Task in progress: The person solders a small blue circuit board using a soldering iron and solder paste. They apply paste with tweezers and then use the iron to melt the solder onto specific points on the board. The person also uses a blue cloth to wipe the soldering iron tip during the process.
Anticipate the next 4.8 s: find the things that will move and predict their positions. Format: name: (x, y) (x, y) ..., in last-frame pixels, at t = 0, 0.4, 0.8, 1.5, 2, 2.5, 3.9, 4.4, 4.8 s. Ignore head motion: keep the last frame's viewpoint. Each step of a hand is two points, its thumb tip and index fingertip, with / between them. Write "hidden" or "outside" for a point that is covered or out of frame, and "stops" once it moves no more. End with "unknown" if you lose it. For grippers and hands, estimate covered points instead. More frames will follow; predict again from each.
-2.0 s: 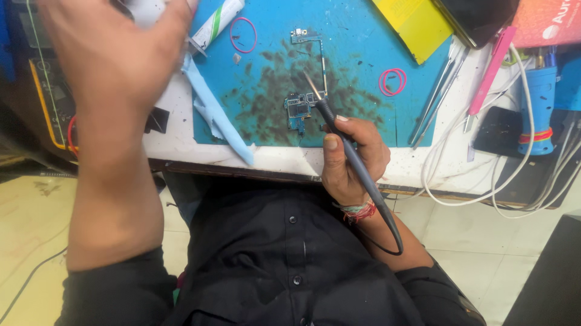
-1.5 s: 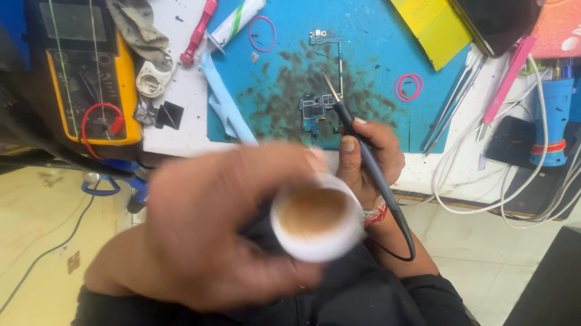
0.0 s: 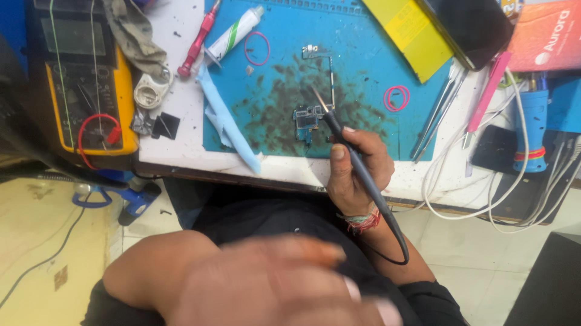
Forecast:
grey soldering iron: (354, 161) (352, 158) (345, 155) (352, 165) (363, 181) (347, 193) (342, 190) stops
left hand: (316, 303)/(347, 288) (217, 58)/(168, 20) unknown
right hand: (336, 145)/(348, 132) (333, 142)/(345, 129) (329, 142)/(340, 129) (336, 152)/(349, 138) (343, 163)/(352, 154) (326, 170)/(338, 165) (317, 167)/(328, 162) stops

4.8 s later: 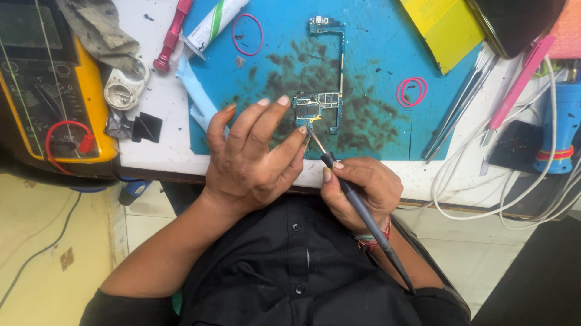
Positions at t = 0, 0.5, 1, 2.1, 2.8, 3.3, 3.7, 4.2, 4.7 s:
grey soldering iron: (352, 197) (352, 198) (352, 197) (351, 196) (360, 195) (391, 191) (390, 216) (385, 203) (369, 187)
small blue circuit board: (317, 101) (317, 101) hidden hidden (316, 100) (326, 117) (313, 113) (310, 114) (307, 129)
right hand: (327, 169)/(339, 167) (328, 170)/(339, 166) (327, 169)/(338, 166) (327, 167)/(337, 163) (337, 166)/(348, 160) (375, 155)/(383, 151) (373, 179)/(377, 175) (362, 170)/(372, 161) (339, 157)/(352, 150)

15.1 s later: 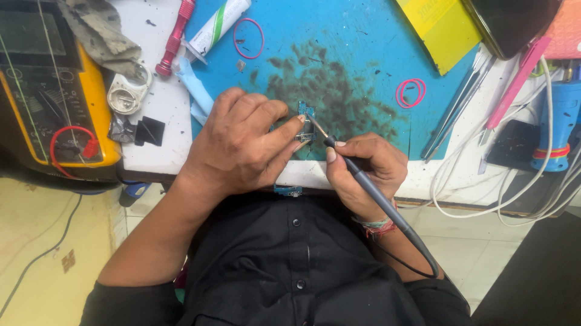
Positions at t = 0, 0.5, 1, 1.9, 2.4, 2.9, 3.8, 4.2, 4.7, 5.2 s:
grey soldering iron: (362, 179) (364, 179) (364, 179) (366, 179) (364, 180) (370, 182) (382, 185) (364, 197) (363, 192) (364, 191)
small blue circuit board: (305, 129) (305, 130) (306, 130) (305, 128) (304, 129) (307, 130) (312, 134) (300, 115) stops
left hand: (298, 143)/(296, 119) (298, 143)/(297, 119) (298, 143)/(297, 119) (297, 142)/(296, 118) (298, 143)/(297, 119) (299, 144)/(297, 120) (311, 155)/(306, 121) (305, 150)/(306, 130) stops
right hand: (332, 149)/(341, 147) (332, 149)/(341, 145) (333, 149)/(342, 145) (335, 150)/(345, 147) (335, 151)/(344, 148) (343, 153)/(354, 150) (357, 152)/(367, 146) (338, 165)/(351, 161) stops

